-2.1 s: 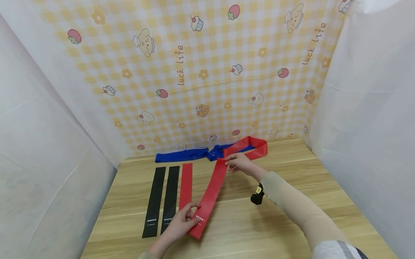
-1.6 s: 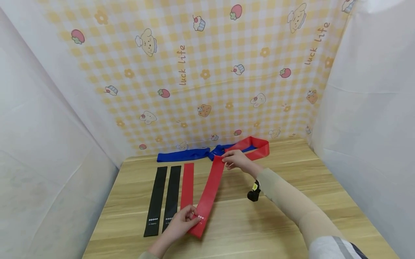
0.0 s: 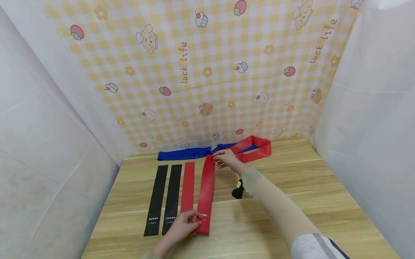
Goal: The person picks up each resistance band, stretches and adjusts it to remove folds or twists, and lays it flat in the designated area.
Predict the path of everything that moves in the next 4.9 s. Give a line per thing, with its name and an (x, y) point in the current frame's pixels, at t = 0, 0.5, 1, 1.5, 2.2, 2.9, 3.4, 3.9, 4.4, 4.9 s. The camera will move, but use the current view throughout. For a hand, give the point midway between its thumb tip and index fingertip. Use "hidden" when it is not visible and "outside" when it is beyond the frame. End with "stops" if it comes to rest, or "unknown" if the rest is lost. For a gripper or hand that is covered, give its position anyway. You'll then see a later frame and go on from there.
right hand: (210, 158) (207, 156) (205, 155) (204, 155) (203, 156) (202, 159) (201, 161) (201, 165) stops

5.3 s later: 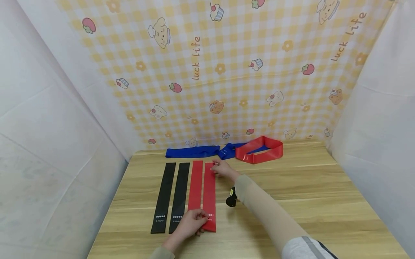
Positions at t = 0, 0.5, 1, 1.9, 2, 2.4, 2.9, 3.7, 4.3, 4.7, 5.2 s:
red resistance band: (260, 150) (260, 150) (260, 150) (260, 150) (261, 149) (260, 149) (260, 149) (259, 145) (254, 147) (254, 146) (244, 149)
left hand: (206, 221) (206, 220) (207, 220) (206, 219) (206, 219) (206, 219) (206, 219) (207, 221) (209, 219) (211, 215) (217, 209)
right hand: (209, 165) (209, 168) (223, 161) (253, 157) (253, 158) (252, 160) (252, 160) (255, 147) (250, 141) (250, 136) (245, 133)

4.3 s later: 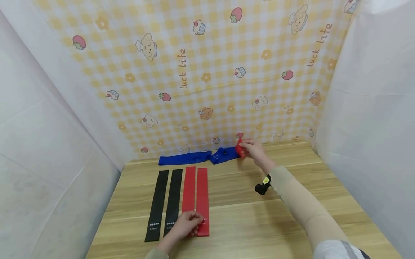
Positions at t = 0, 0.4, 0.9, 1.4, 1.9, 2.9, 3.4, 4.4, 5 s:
red resistance band: (241, 149) (241, 148) (231, 151) (221, 156) (211, 164) (210, 177) (208, 190) (202, 197) (202, 196)
left hand: (201, 222) (203, 217) (209, 211) (217, 208) (212, 192) (190, 176) (184, 180) (173, 183) (173, 180)
right hand: (238, 144) (238, 139) (231, 136) (220, 138) (211, 147) (227, 172) (233, 188) (233, 207) (232, 208)

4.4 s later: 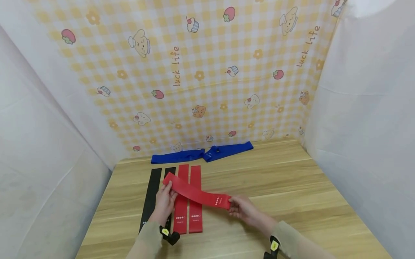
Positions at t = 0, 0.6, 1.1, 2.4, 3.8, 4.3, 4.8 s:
red resistance band: (196, 194) (196, 193) (195, 194) (197, 190) (202, 188) (205, 187) (206, 186)
left hand: (167, 181) (166, 178) (164, 180) (172, 168) (185, 160) (189, 155) (194, 154)
right hand: (226, 203) (225, 204) (225, 206) (223, 212) (215, 220) (213, 223) (211, 224)

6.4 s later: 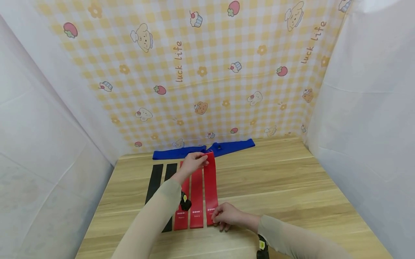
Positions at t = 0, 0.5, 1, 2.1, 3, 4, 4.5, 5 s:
left hand: (205, 158) (206, 160) (207, 163) (207, 166) (207, 173) (205, 170) (208, 176) (208, 177)
right hand: (210, 223) (209, 224) (209, 224) (212, 224) (212, 225) (211, 225) (211, 224) (214, 205)

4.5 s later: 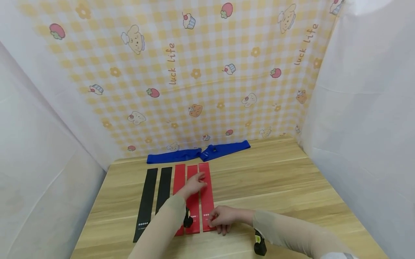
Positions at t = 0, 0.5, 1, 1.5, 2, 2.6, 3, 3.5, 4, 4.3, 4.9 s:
blue resistance band: (226, 149) (226, 149) (226, 149) (226, 149) (226, 149) (226, 149) (226, 149) (226, 149) (213, 154) (213, 145) (209, 142)
left hand: (203, 179) (204, 180) (203, 181) (201, 180) (201, 180) (201, 179) (201, 180) (201, 179) (201, 179) (199, 177) (195, 165)
right hand: (207, 228) (210, 209) (213, 168) (212, 159) (211, 156) (210, 154) (210, 154) (209, 148) (210, 138) (211, 131) (206, 123)

